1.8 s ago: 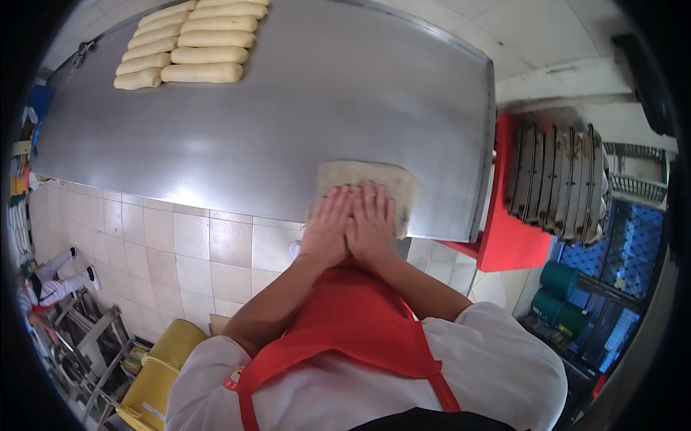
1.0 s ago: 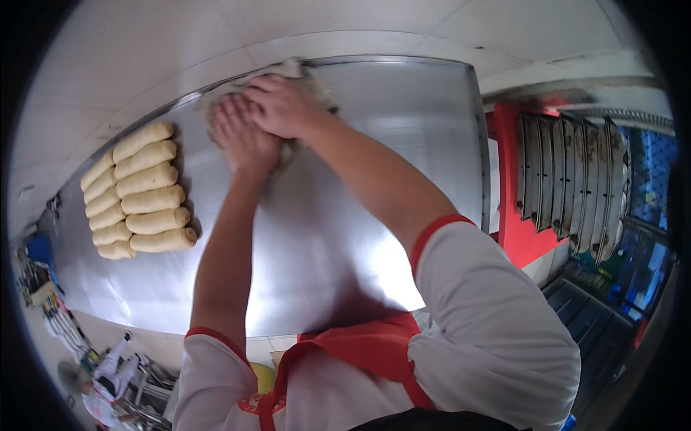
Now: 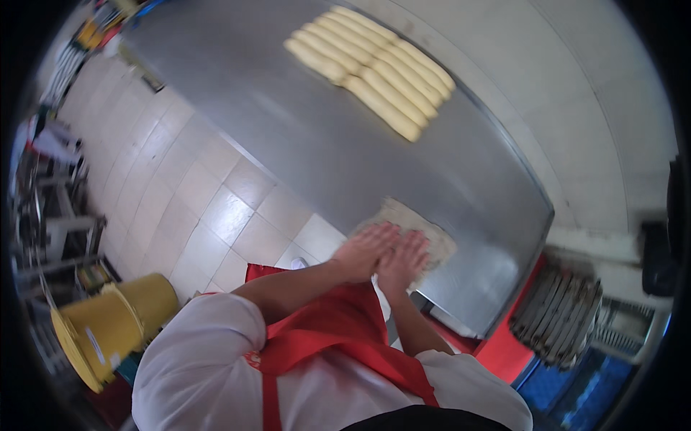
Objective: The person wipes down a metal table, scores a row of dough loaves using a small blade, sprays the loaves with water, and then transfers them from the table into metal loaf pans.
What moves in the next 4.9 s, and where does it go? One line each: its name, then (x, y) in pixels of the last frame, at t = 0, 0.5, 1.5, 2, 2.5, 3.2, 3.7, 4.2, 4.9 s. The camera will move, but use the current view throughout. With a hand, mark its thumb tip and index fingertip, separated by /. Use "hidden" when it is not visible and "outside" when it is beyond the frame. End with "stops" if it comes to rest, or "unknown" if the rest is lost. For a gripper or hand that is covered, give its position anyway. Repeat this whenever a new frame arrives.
beige cleaning cloth: (408, 237) (250, 105) (158, 54) (137, 50) (97, 52) hidden hidden hidden hidden
left hand: (384, 260)/(396, 232) (239, 117)/(234, 98) (155, 64)/(142, 63) (134, 57)/(143, 53) (95, 59)/(103, 51) (49, 275)/(49, 283) (90, 133)/(100, 120) (128, 122)/(128, 123) (136, 33)/(137, 37)
right hand: (388, 250)/(413, 232) (241, 111)/(243, 88) (144, 58)/(144, 56) (128, 59)/(131, 54) (91, 64)/(92, 60) (120, 47)/(124, 45) (129, 82)/(136, 74) (155, 75)/(159, 70) (146, 14)/(151, 7)

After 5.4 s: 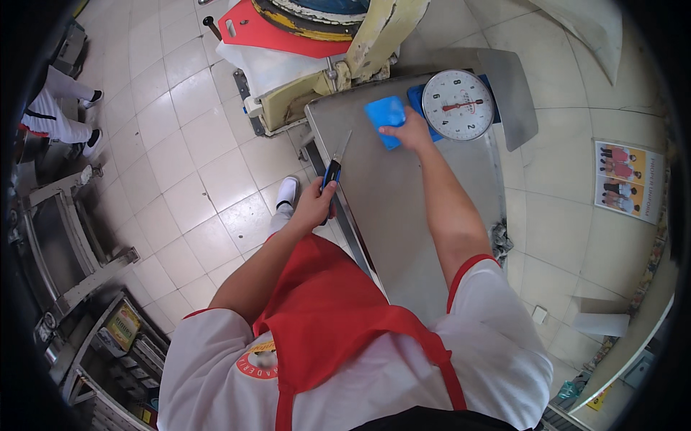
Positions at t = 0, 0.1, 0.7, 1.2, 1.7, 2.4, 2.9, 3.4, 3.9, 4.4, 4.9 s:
blue utility knife: (333, 175) (332, 174) (337, 175) (333, 179) (336, 185) (337, 185) (219, 256) (170, 268) (185, 251) (402, 385) (395, 420)
blue plastic dough scraper: (385, 116) (367, 122) (335, 150) (343, 122) (337, 154) (330, 168) (391, 91) (403, 118) (402, 134) stops
left hand: (334, 183)/(334, 187) (336, 183)/(335, 189) (341, 181)/(342, 188) (332, 180)/(340, 189) (344, 195)/(333, 196) (346, 197)/(332, 199) (233, 268)/(228, 269) (181, 272)/(184, 272) (181, 253)/(194, 256) (411, 370)/(420, 347) (435, 393)/(435, 386)
right hand: (381, 130)/(396, 114) (373, 143)/(377, 126) (354, 152)/(346, 143) (355, 126)/(356, 121) (352, 161)/(344, 150) (346, 166)/(339, 156) (383, 103)/(386, 100) (376, 125)/(384, 125) (385, 158)/(393, 152) (389, 384)/(380, 378) (386, 420)/(380, 416)

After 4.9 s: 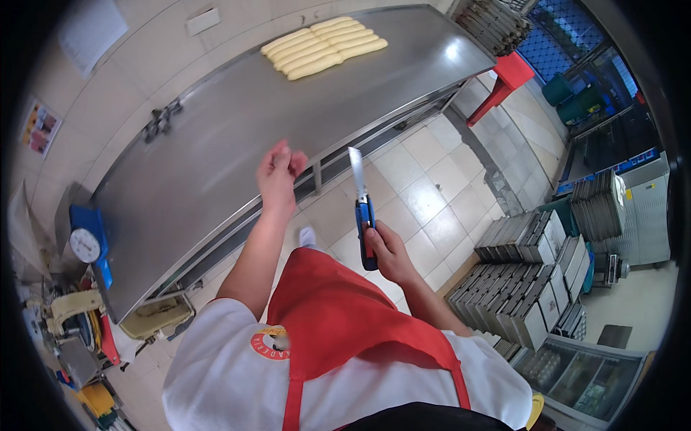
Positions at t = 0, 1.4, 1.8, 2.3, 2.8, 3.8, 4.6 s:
blue utility knife: (364, 213) (384, 55) (406, 68) (426, 59) (426, 59) (426, 59) (412, 59)
left hand: (290, 149)/(292, 144) (382, 52)/(375, 56) (411, 73)/(400, 74) (483, 56)/(480, 56) (498, 68)/(496, 68) (504, 76)/(509, 92) (316, 72)/(301, 81)
right hand: (367, 231)/(362, 238) (473, 36)/(465, 39) (484, 22)/(468, 19) (496, 52)/(489, 51) (513, 69)/(506, 64) (522, 87)/(521, 77) (419, 80)/(414, 76)

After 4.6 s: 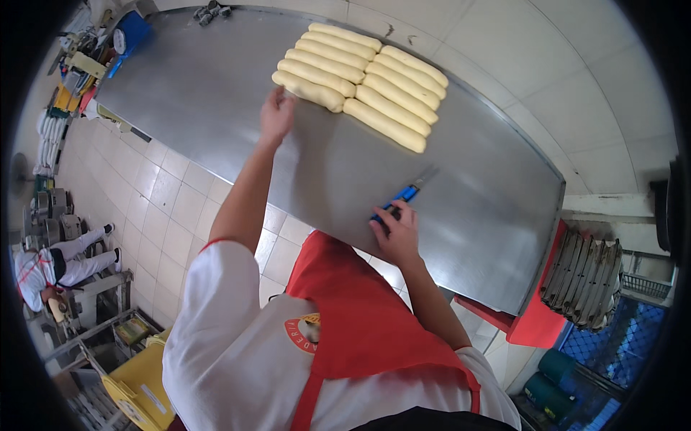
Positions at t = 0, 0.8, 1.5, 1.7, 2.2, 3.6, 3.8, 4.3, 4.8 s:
blue utility knife: (404, 197) (448, 206) (291, 103) (292, 98) (305, 107) (311, 88) (305, 87) (321, 89) (331, 91)
left hand: (294, 96)/(284, 90) (322, 125)/(328, 91) (277, 89)/(277, 86) (278, 87)/(279, 86) (289, 94)/(287, 82) (285, 75)/(283, 70) (287, 75)/(284, 71) (299, 76)/(296, 69) (314, 84)/(311, 74)
right hand: (383, 222)/(385, 212) (426, 214)/(439, 216) (294, 117)/(304, 101) (294, 113)/(304, 102) (308, 121)/(317, 116) (314, 103)/(323, 99) (309, 97)/(317, 95) (323, 102)/(331, 101) (335, 105)/(344, 105)

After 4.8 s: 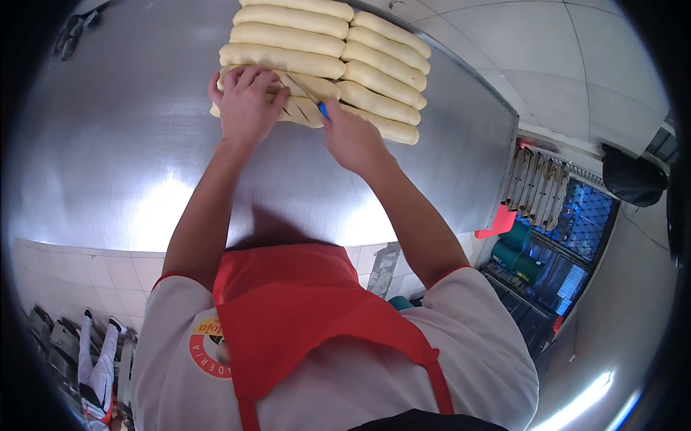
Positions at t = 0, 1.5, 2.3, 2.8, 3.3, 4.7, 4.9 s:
blue utility knife: (321, 107) (308, 77) (374, 105) (318, 70) (316, 55) (306, 29) (328, 49)
left hand: (283, 91)/(275, 78) (268, 64)/(262, 53) (299, 66)/(290, 53) (248, 41)/(242, 35) (277, 46)/(269, 35) (261, 21)/(253, 14) (268, 22)/(259, 14)
right hand: (328, 122)/(334, 115) (320, 93)/(326, 90) (371, 112)/(377, 109) (317, 76)/(324, 74) (328, 71)/(335, 68) (316, 46)/(323, 45) (328, 52)/(336, 51)

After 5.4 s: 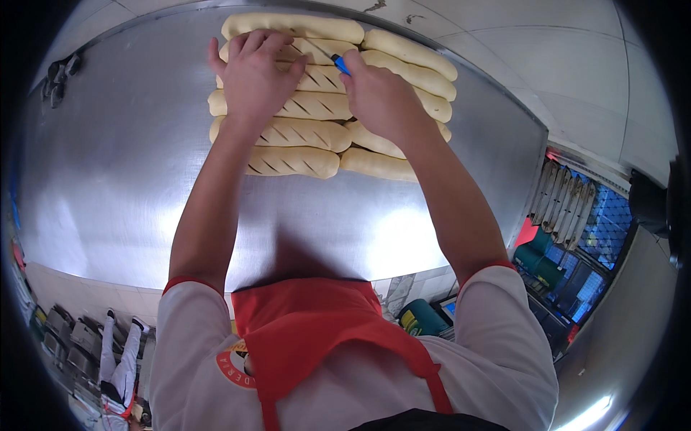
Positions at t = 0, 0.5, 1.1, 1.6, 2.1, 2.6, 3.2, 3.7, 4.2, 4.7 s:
blue utility knife: (339, 62) (398, 101) (328, 48) (318, 21) (366, 57) (441, 134) (385, 175) (418, 205) (422, 185) (432, 196)
left hand: (298, 58)/(285, 43) (315, 54)/(301, 39) (241, 26)/(229, 20) (276, 25)/(260, 11) (297, 31)/(284, 14) (320, 52)/(306, 32) (346, 162)/(343, 156) (372, 170)/(367, 157) (396, 175)/(391, 161) (409, 174)/(408, 159)
right hand: (354, 85)/(362, 82) (397, 104)/(405, 100) (322, 57)/(332, 52) (332, 41)/(339, 35) (368, 66)/(376, 61) (435, 149)/(439, 138) (389, 192)/(396, 186) (415, 207)/(421, 202) (425, 200)/(428, 193) (436, 205)/(438, 199)

